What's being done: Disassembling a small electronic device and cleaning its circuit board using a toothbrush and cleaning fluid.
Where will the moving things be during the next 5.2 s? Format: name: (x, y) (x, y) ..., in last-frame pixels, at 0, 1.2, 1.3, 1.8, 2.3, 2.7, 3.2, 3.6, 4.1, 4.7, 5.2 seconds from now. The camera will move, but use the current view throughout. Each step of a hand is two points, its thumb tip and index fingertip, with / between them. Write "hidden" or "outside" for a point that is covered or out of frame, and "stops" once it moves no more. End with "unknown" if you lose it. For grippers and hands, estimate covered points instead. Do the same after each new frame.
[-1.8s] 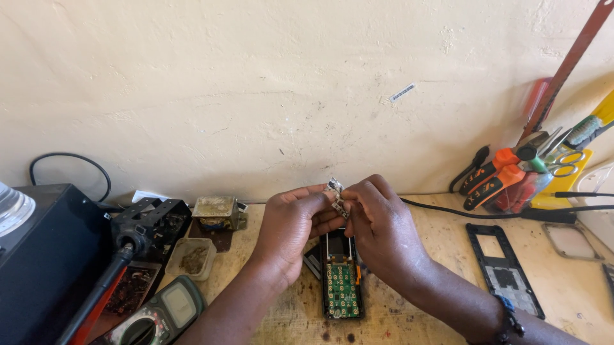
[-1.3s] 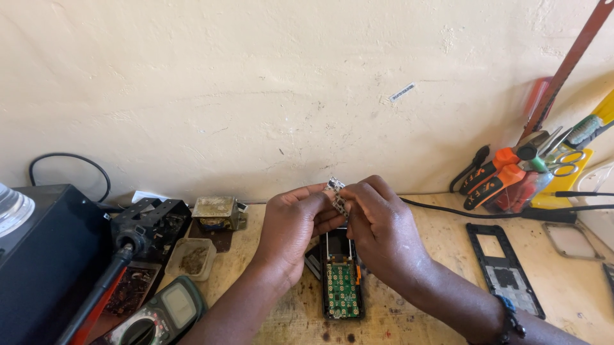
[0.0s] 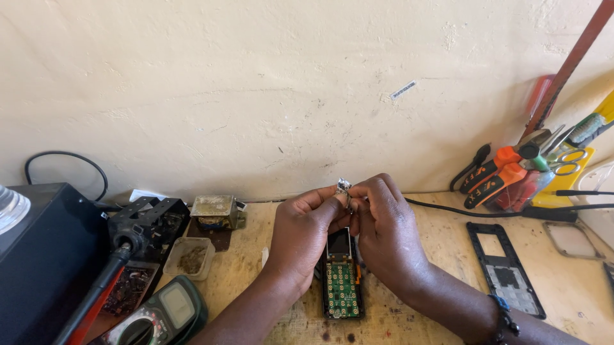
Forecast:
white keypad dome sheet: (343, 194) (344, 195) (344, 195) (346, 191) (347, 192) (345, 192) (344, 194) (346, 192) (345, 190) (358, 204) (343, 192)
left hand: (345, 195)/(357, 195) (341, 190)/(356, 190) (341, 191)/(356, 188) (345, 197)/(361, 192) (347, 199)/(358, 190) (344, 194)/(355, 185) (341, 196)/(353, 188) (346, 200)/(359, 191) (345, 196)/(357, 185) (351, 208)/(364, 204) (339, 190)/(354, 188)
right hand: (360, 199)/(350, 202) (358, 198)/(347, 197) (357, 199)/(348, 198) (357, 198)/(348, 201) (359, 196)/(351, 200) (359, 197)/(349, 196) (360, 201)/(348, 202) (359, 198)/(349, 201) (357, 192)/(349, 193) (381, 165)/(372, 160) (361, 191)/(352, 195)

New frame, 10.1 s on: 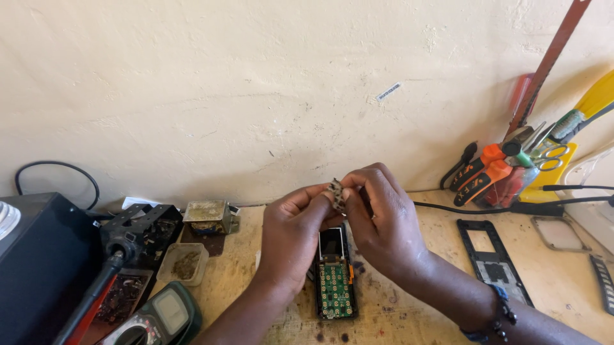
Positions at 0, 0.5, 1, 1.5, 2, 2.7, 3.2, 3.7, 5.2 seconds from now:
white keypad dome sheet: (337, 196) (327, 198) (322, 201) (346, 200) (343, 188) (327, 206) (313, 201) (280, 202) (286, 204)
clear plastic bottle with white cap: (7, 218) (7, 218) (7, 218) (7, 218) outside (381, 166) (353, 169) (321, 148) (328, 153)
left hand: (337, 192)/(349, 186) (310, 193)/(316, 186) (306, 197)/(312, 185) (336, 186)/(343, 185) (305, 183)/(309, 186) (317, 209)/(325, 196) (310, 202)/(313, 195) (277, 205)/(287, 195) (281, 206)/(294, 199)
right hand: (350, 190)/(345, 191) (375, 163)/(363, 157) (396, 197)/(399, 200) (380, 166)/(374, 168) outside (395, 179)/(356, 137) (370, 180)/(326, 152) (344, 167)/(289, 146) (328, 172)/(298, 153)

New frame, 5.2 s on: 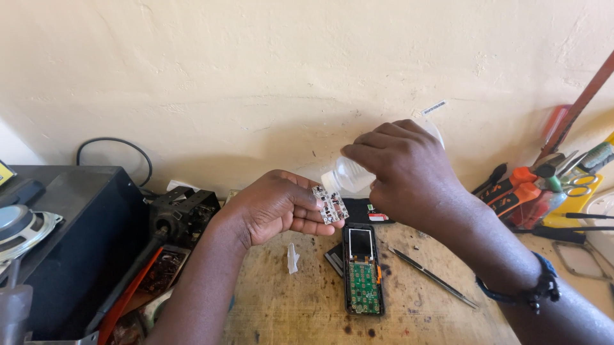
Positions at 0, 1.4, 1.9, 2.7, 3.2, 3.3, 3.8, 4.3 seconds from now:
white keypad dome sheet: (330, 204) (314, 193) (311, 192) (314, 195) (321, 202) (321, 201) (321, 205) hidden
clear plastic bottle with white cap: (379, 161) (358, 176) (358, 184) (366, 174) (362, 171) (362, 177) (332, 138) (1, 123)
left hand: (328, 206)/(336, 200) (307, 189)/(324, 192) (304, 188)/(315, 192) (310, 193)/(309, 195) (313, 197)/(326, 201) (312, 194)/(328, 199) (309, 201)/(320, 207) (317, 202)/(325, 204)
right hand: (371, 178)/(347, 158) (357, 188)/(332, 161) (369, 189)/(331, 173) (390, 171)/(338, 156) (374, 177)/(333, 157) (375, 181)/(335, 161) (326, 163)/(329, 95) outside/(29, 59)

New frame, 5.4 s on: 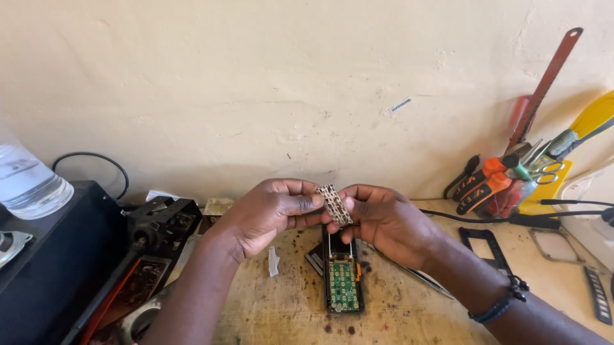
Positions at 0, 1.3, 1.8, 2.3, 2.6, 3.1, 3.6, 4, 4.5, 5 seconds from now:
white keypad dome sheet: (334, 206) (370, 214) (347, 255) (338, 269) (344, 272) (348, 252) (343, 231) (342, 230) (340, 229) (339, 225)
opened phone with green circuit board: (342, 267) (345, 268) (331, 256) (328, 255) (332, 257) (335, 231) (336, 210) stops
left hand: (324, 201)/(328, 197) (299, 251)/(344, 228) (282, 246)/(318, 221) (279, 244)/(321, 221) (285, 246)/(326, 223) (301, 219)/(303, 181) (315, 220)/(322, 203) (320, 219)/(327, 199) (328, 229)/(330, 197) (324, 219)/(326, 195)
right hand: (343, 203)/(331, 204) (382, 211)/(373, 203) (359, 248)/(354, 241) (358, 252)/(353, 256) (349, 239)/(339, 240) (352, 222)/(337, 225) (352, 222)/(338, 210) (347, 223)/(340, 210) (344, 223)/(339, 210) (339, 235)/(337, 210)

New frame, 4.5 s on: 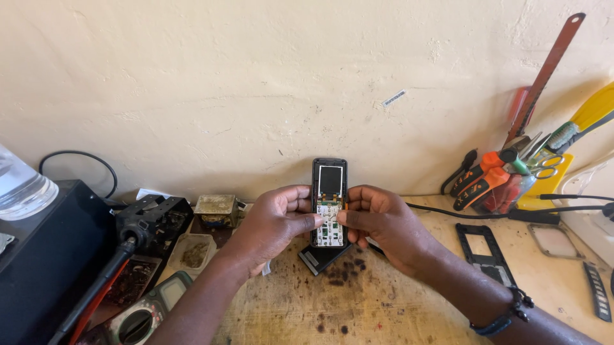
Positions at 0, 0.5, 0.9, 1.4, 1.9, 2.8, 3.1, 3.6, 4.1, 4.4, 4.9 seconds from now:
white keypad dome sheet: (329, 224) (328, 221) (328, 221) (331, 224) (332, 230) (344, 240) (398, 214) (412, 237) stops
opened phone with green circuit board: (330, 203) (327, 201) (324, 200) (323, 204) (324, 208) (318, 212) (323, 220) (325, 224) stops
left hand: (321, 224)/(323, 192) (317, 214)/(319, 190) (317, 217)/(318, 198) (321, 223)/(317, 206) (319, 224)/(318, 207) (315, 227)/(314, 211) (314, 234)/(319, 219) (311, 241)/(319, 219) (318, 240)/(318, 221) (310, 242)/(312, 222) (327, 240)/(329, 218)
right hand: (337, 218)/(333, 205) (331, 231)/(331, 205) (335, 224)/(345, 190) (338, 219)/(334, 208) (337, 219)/(329, 216) (334, 246)/(331, 234) (401, 217)/(398, 212) (408, 205)/(397, 205) (375, 216)/(366, 218) (399, 201)/(388, 207) (431, 200)/(422, 207)

